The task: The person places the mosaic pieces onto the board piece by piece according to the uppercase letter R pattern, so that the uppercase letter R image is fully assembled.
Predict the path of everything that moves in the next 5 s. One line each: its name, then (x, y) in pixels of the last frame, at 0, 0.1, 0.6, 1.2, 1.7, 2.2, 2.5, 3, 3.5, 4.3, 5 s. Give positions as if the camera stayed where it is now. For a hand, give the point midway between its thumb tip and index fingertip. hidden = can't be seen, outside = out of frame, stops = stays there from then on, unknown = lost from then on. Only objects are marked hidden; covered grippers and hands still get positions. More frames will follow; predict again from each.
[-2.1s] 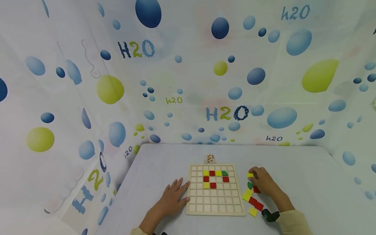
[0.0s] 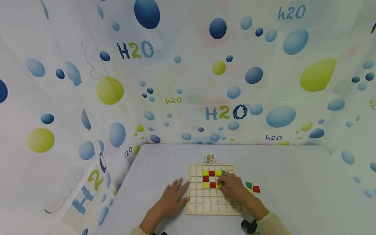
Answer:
green quarter-circle mosaic tile: (249, 185) (249, 185) (249, 185) (249, 182) (248, 181) (246, 180) (244, 179) (228, 185) stops
right hand: (213, 188) (214, 188) (217, 187) (242, 185) (240, 182) (240, 181) (236, 181) (221, 187) (220, 187) (220, 186) (249, 187)

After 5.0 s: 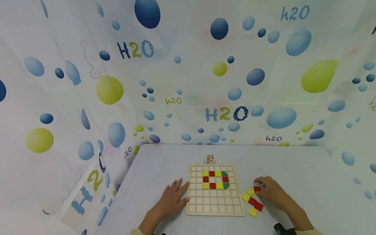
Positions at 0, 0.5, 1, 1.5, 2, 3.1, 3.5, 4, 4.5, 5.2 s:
red square mosaic tile: (257, 189) (256, 186) (248, 180) (228, 177) (207, 190) stops
yellow square mosaic tile: (250, 192) (250, 192) (250, 192) (250, 192) (250, 192) (250, 189) (250, 188) (250, 185) (242, 180) (219, 187)
right hand: (249, 188) (248, 187) (242, 181) (220, 179) (201, 194) (229, 188) (244, 190) (243, 186) (235, 181) (212, 189)

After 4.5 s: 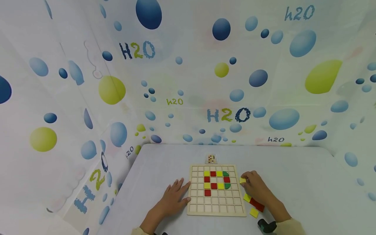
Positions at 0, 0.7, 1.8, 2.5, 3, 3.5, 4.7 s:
yellow square mosaic tile: (243, 181) (220, 188) (214, 193) stops
yellow square mosaic tile: (247, 198) hidden hidden (247, 192) (248, 190) (231, 188) (207, 201)
right hand: (236, 181) (213, 189) (221, 196) (239, 193) (241, 192) (224, 190) (202, 202)

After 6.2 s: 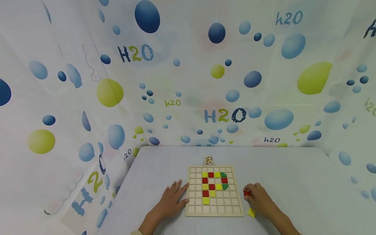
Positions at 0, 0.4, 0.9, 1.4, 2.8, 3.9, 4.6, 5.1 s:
red square mosaic tile: (247, 193) (230, 193) (220, 199) stops
red square mosaic tile: (261, 206) (261, 206) (261, 206) (261, 206) (249, 191) (207, 205) (206, 210) (206, 209)
right hand: (239, 195) (223, 195) (214, 203) (214, 204) (243, 192) (200, 207) (201, 211) (212, 209)

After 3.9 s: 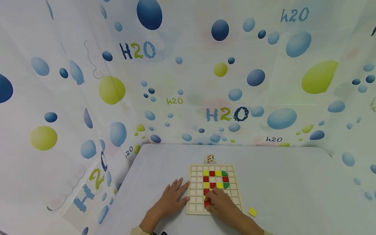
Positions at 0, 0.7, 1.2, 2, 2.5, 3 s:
yellow square mosaic tile: (253, 212) (253, 212) (253, 212) (253, 203) (249, 197) (236, 199)
right hand: (201, 205) (201, 210) (213, 208) (245, 203) (242, 198) (229, 201)

